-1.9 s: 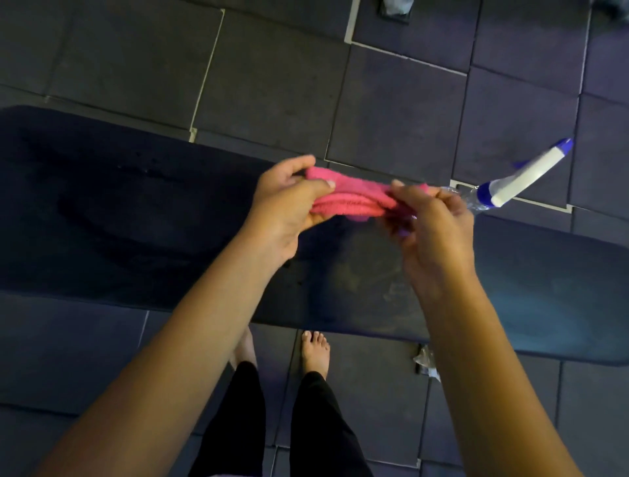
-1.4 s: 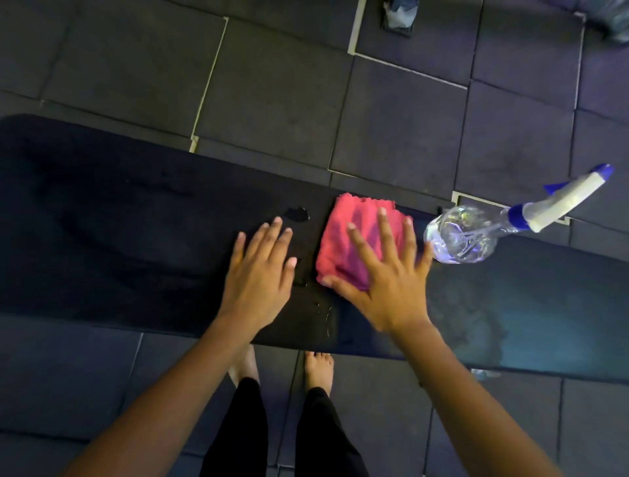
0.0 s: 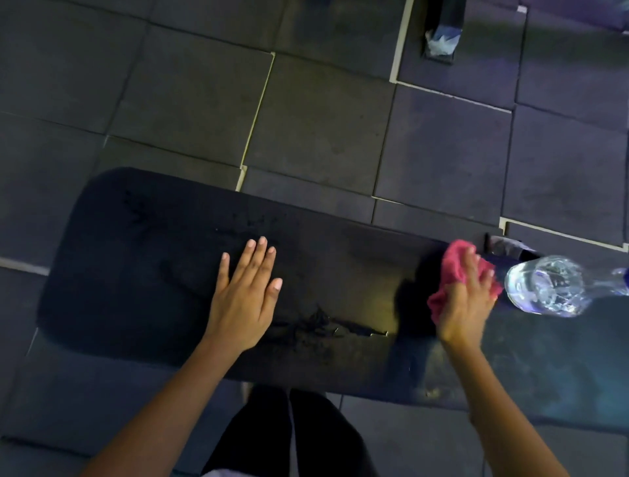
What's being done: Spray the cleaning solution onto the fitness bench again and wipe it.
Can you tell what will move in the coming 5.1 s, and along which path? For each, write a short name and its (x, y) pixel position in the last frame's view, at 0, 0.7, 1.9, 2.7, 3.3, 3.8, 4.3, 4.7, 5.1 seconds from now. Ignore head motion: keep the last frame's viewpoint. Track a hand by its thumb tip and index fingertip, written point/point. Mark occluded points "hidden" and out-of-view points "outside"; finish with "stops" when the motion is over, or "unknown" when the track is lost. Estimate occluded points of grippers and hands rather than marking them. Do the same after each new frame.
pink cleaning towel: (462, 278) (212, 217) (101, 333) (182, 226) (176, 375) (212, 322) (270, 316) (406, 360) (439, 347)
left hand: (277, 279)/(270, 249) (123, 256)/(127, 229) outside/(45, 264) (107, 346)/(104, 314) (106, 351)/(115, 315) (143, 352)/(151, 315) (207, 356)/(210, 318) (257, 359)/(262, 322) (284, 362)/(289, 324)
right hand: (443, 283)/(467, 249) (180, 222)/(221, 184) (91, 373)/(59, 351) (148, 242)/(155, 204) (165, 395)/(147, 370) (176, 338)/(188, 285) (246, 350)/(258, 297) (417, 366)/(420, 333) (432, 361)/(460, 327)

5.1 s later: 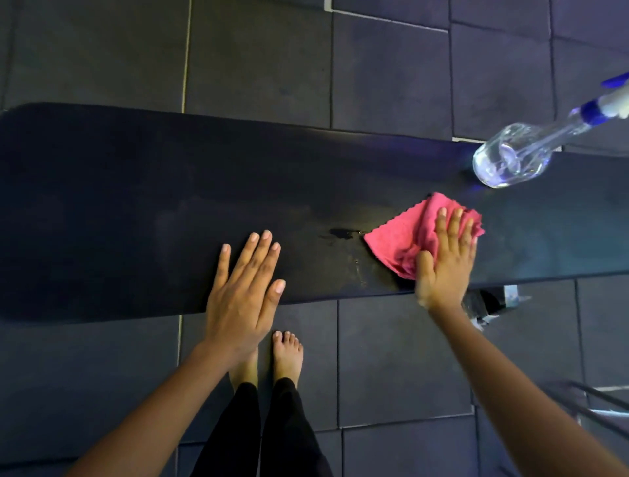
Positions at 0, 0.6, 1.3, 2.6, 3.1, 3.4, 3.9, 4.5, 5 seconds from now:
pink cleaning towel: (425, 236) (285, 240) hidden (317, 202) (148, 266) (191, 136) (159, 282) (318, 239) (330, 265)
left hand: (278, 277)/(275, 244) (215, 262)/(214, 231) (274, 283)/(277, 254) (133, 291)/(128, 259) (110, 306)/(111, 273) (113, 309)/(108, 276) (88, 319)/(87, 285) (199, 313)/(205, 277) (230, 310)/(232, 276)
right hand: (420, 247)/(440, 215) (279, 250)/(269, 214) unknown

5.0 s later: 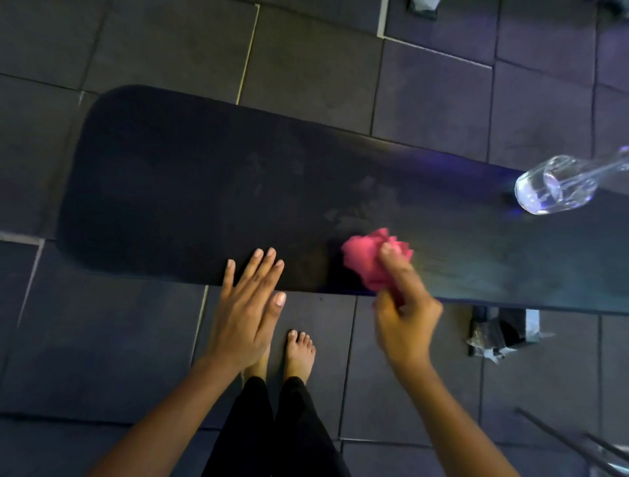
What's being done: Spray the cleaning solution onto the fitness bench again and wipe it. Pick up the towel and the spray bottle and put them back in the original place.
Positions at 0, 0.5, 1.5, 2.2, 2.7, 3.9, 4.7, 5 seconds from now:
pink cleaning towel: (376, 260) (324, 273) (362, 255) (360, 237) (410, 222) (420, 242) (523, 177) outside
clear spray bottle with white and blue nozzle: (573, 182) (573, 182) (573, 182) (573, 182) (573, 182) (573, 182) (571, 197) outside
left hand: (280, 288)/(281, 259) (300, 280)/(300, 255) (333, 286)/(323, 252) (360, 269)/(348, 270) (398, 216)/(403, 197) (420, 234)/(409, 236) (535, 163)/(533, 148) outside
right hand: (385, 292)/(388, 248) (314, 305)/(305, 264) (378, 244)/(369, 220) (350, 289)/(375, 250) (441, 231)/(434, 203) (550, 227)/(571, 229) outside outside

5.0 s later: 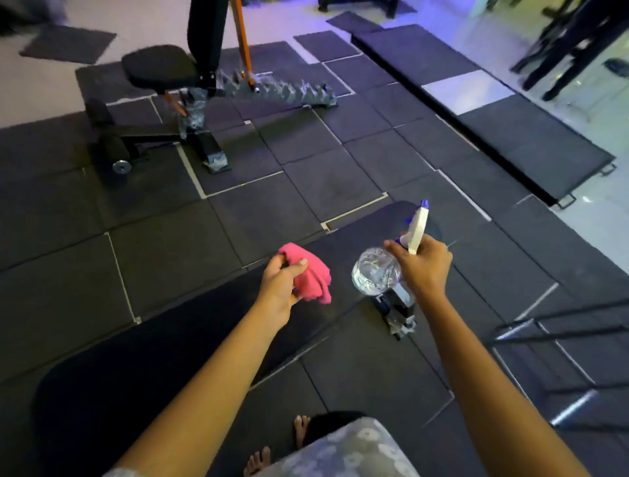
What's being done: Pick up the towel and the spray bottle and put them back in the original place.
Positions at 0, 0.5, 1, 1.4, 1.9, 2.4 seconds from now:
pink cleaning towel: (307, 272) (491, 303) outside outside outside outside
clear spray bottle with white and blue nozzle: (391, 261) (601, 365) outside outside outside outside
left hand: (306, 263)/(299, 251) (495, 282)/(489, 273) outside outside outside outside
right hand: (387, 242)/(397, 245) outside outside outside outside outside

